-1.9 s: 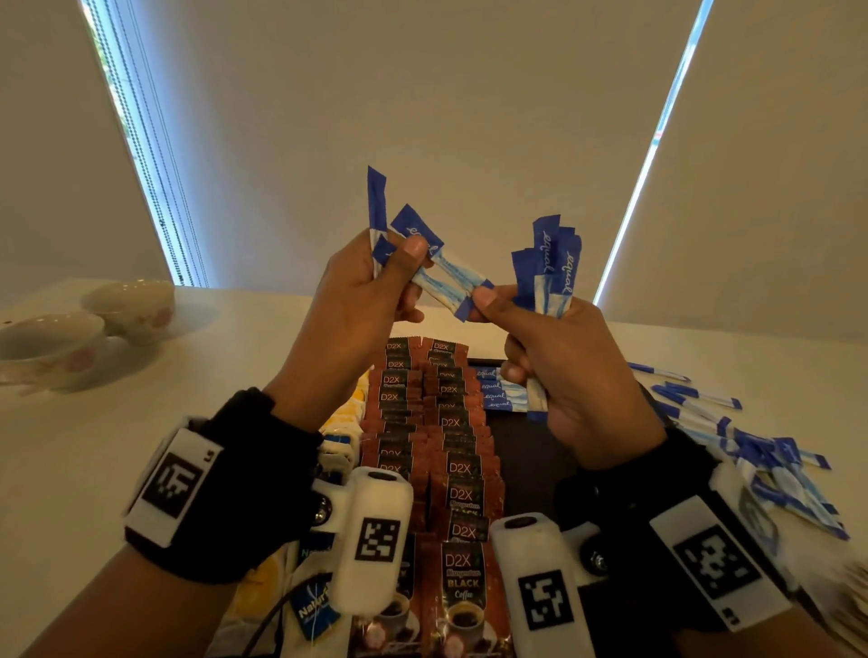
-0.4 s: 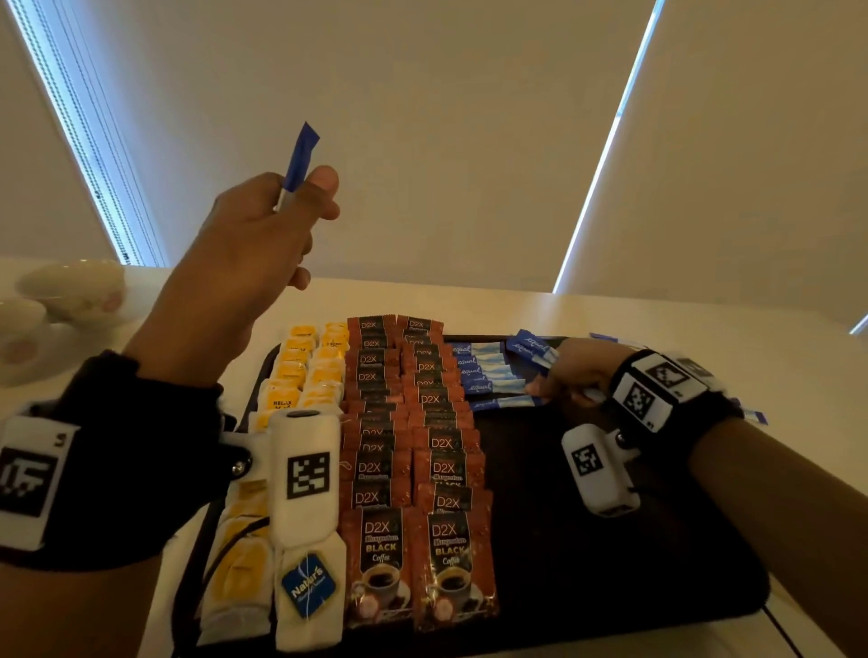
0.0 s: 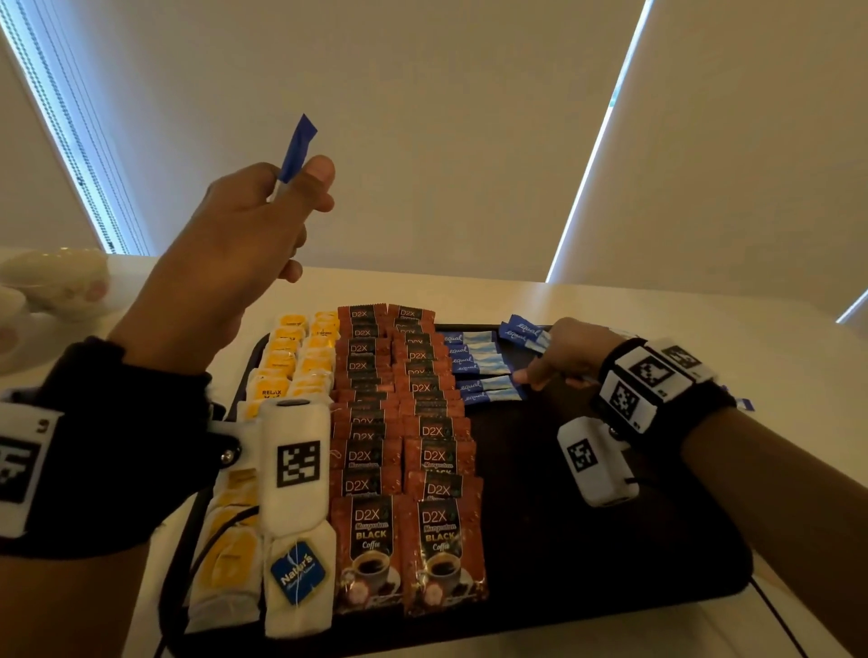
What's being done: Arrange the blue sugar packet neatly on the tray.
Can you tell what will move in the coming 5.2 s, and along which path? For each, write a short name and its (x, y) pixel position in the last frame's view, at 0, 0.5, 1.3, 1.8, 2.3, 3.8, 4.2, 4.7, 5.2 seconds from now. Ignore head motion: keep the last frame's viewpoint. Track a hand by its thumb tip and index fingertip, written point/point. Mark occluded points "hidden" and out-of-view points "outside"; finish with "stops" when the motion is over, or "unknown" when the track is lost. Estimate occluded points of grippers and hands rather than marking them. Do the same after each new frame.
bunch of blue sugar packets: (525, 334) (489, 346) (476, 362) (478, 351) (485, 344) (480, 212) (460, 214) (495, 200) (450, 222)
blue and white sugar packets: (294, 160) (295, 162) (292, 159) (291, 159) (297, 158) (404, 234) (417, 251) (396, 240) (379, 232)
left hand: (321, 148)/(330, 187) (326, 152)/(327, 188) (329, 148)/(326, 187) (330, 150)/(327, 192) (332, 143)/(329, 190) (404, 204)/(410, 215) (418, 232)/(405, 251) (354, 193)/(366, 216) (355, 194)/(358, 212)
right hand: (511, 378)/(537, 375) (482, 394)/(487, 368) (484, 408)/(481, 372) (486, 396)/(483, 372) (497, 389)/(493, 374) (445, 216)/(428, 236) (426, 220)/(426, 215) (457, 207)/(433, 233) (407, 247)/(415, 269)

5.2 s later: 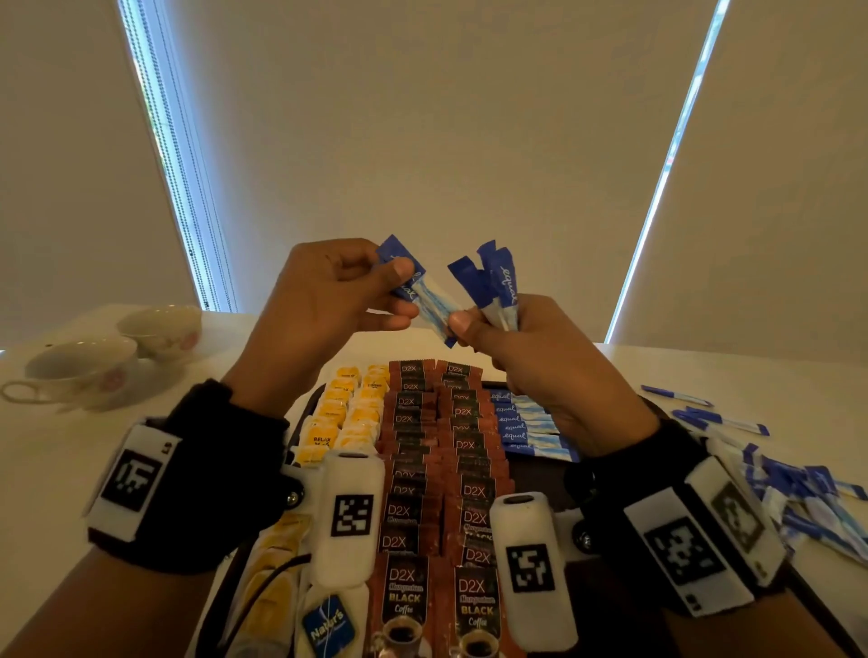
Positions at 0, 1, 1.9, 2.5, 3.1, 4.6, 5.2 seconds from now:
bunch of blue sugar packets: (492, 282) (557, 266) (583, 424) (584, 397) (481, 319) (520, 307) (494, 334)
blue and white sugar packets: (423, 290) (467, 281) (545, 469) stops
pair of blue sugar packets: hidden hidden hidden hidden (429, 313) (463, 321) (450, 308)
left hand: (406, 258)/(409, 274) (406, 247)/(399, 242) (384, 216)/(372, 199) (395, 228)/(386, 223) (460, 326)/(461, 330) (429, 309)/(441, 305) (441, 309)/(441, 315)
right hand: (452, 305)/(458, 325) (505, 303)/(516, 323) (587, 474)/(599, 470) (576, 442)/(596, 442) (445, 337)/(430, 392) (486, 310)/(488, 338) (489, 330)/(474, 260)

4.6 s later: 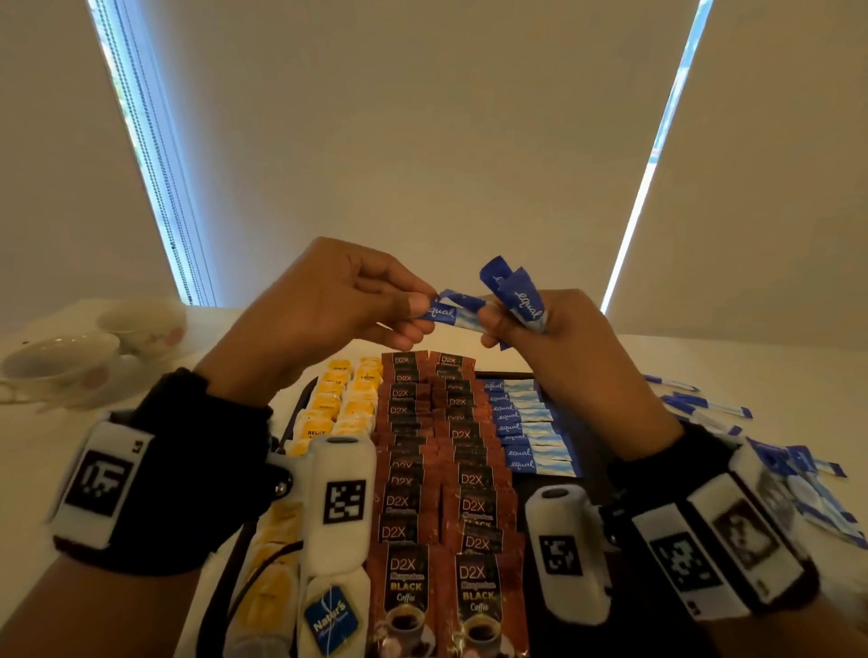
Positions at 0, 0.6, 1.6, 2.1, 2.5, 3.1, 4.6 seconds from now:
bunch of blue sugar packets: (515, 296) (490, 324) (550, 283) (620, 326) (628, 447) (610, 436) (563, 500)
pair of blue sugar packets: (458, 311) (446, 298) (459, 305) (532, 367) (565, 496) (560, 496) (534, 510)
left hand: (424, 299)/(436, 294) (437, 299)/(437, 304) (435, 293)/(419, 294) (398, 246)/(396, 251) (296, 182)/(315, 183) (335, 189)/(344, 200) (357, 224)/(358, 223)
right hand: (482, 299)/(484, 327) (485, 319)/(469, 249) (497, 297)/(505, 315) (571, 356)/(586, 373) (591, 490)/(616, 501) (587, 457)/(605, 476) (563, 506)/(547, 469)

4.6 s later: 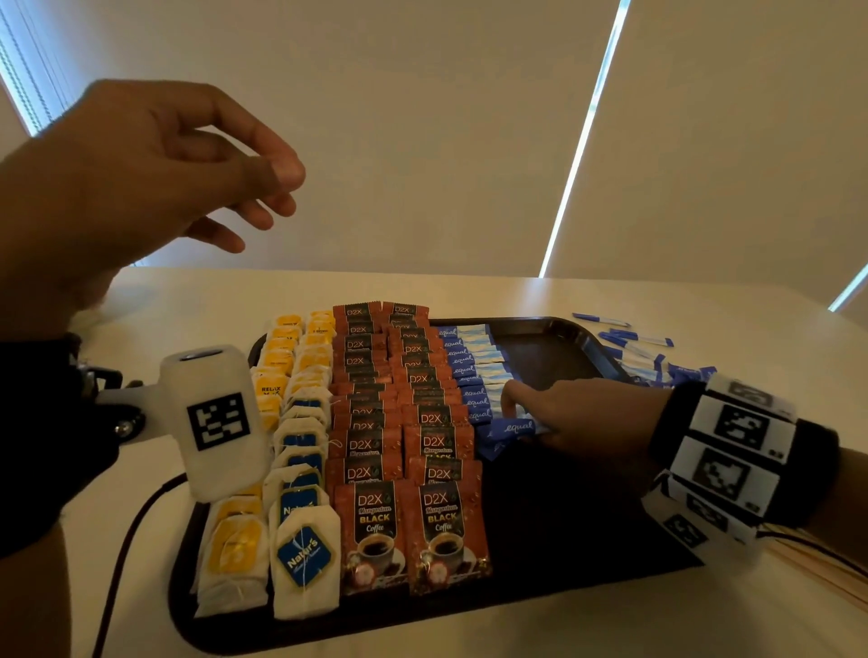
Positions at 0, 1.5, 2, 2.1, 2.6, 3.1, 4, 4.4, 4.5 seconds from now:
bunch of blue sugar packets: (515, 430) (462, 239) (450, 254) (426, 240) (431, 226) (406, 221) (431, 230) (554, 424) (545, 441)
pair of blue sugar packets: (490, 442) (501, 421) stops
left hand: (298, 156)/(298, 158) (402, 252)/(411, 256) (423, 248)/(417, 251) (414, 231)/(406, 238) (403, 223)/(401, 206) (401, 220)/(398, 210) (414, 219)/(411, 223) (365, 150)/(362, 138) (365, 151)/(358, 134)
right hand: (516, 435)/(501, 404) (422, 251)/(444, 307) (420, 275)/(438, 305) (434, 239)/(431, 288) (456, 223)/(458, 273) (450, 228)/(447, 265) (474, 236)/(476, 261) (585, 415)/(595, 432) (575, 430)/(589, 447)

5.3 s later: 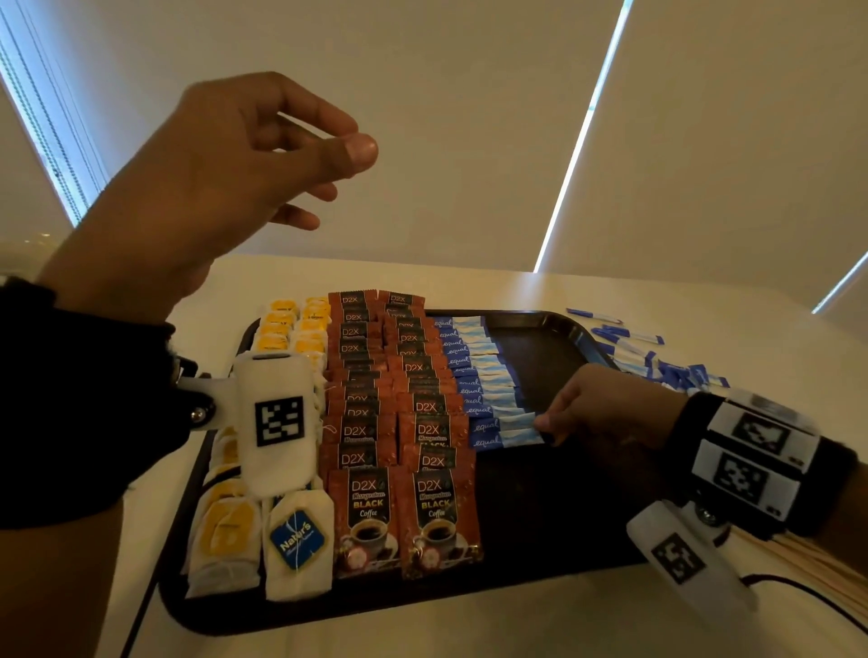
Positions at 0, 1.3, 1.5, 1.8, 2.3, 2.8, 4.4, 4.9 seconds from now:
blue sugar stick packet: hidden hidden (461, 337) (441, 304) (461, 300) (537, 475) (495, 458) (495, 458)
left hand: (378, 133)/(367, 121) (488, 291)/(442, 295) (452, 293)/(430, 301) (423, 283)/(408, 276) (438, 274)/(422, 271) (408, 172)/(393, 155) unknown
right hand: (533, 419)/(540, 432) (526, 178)/(422, 216) (514, 163)/(399, 225) (450, 327)/(426, 347) (496, 329)/(483, 325) (572, 470)/(577, 485) unknown

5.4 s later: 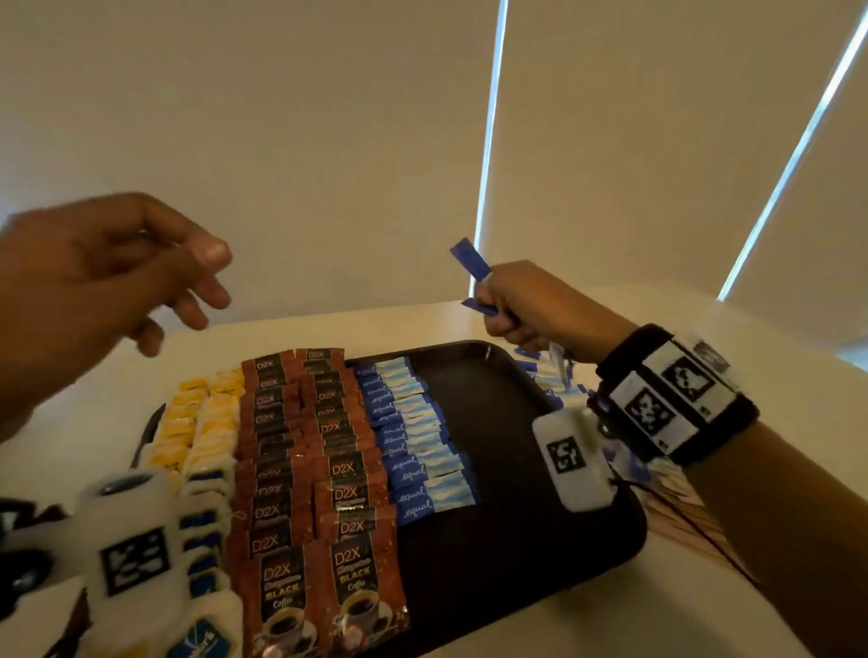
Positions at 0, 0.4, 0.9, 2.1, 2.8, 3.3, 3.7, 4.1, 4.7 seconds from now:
handful of blue sugar packets: hidden (320, 357) (411, 311) (416, 380) (435, 381) (472, 379) (461, 373) (439, 386) (461, 390)
blue sugar stick packet: hidden (258, 296) (281, 292) (330, 407) (323, 344) (301, 333) (277, 295) (293, 303) (308, 341)
blue sugar stick packet: hidden hidden hidden (367, 358) (350, 337) (302, 301) (317, 258) (295, 267) (298, 288)

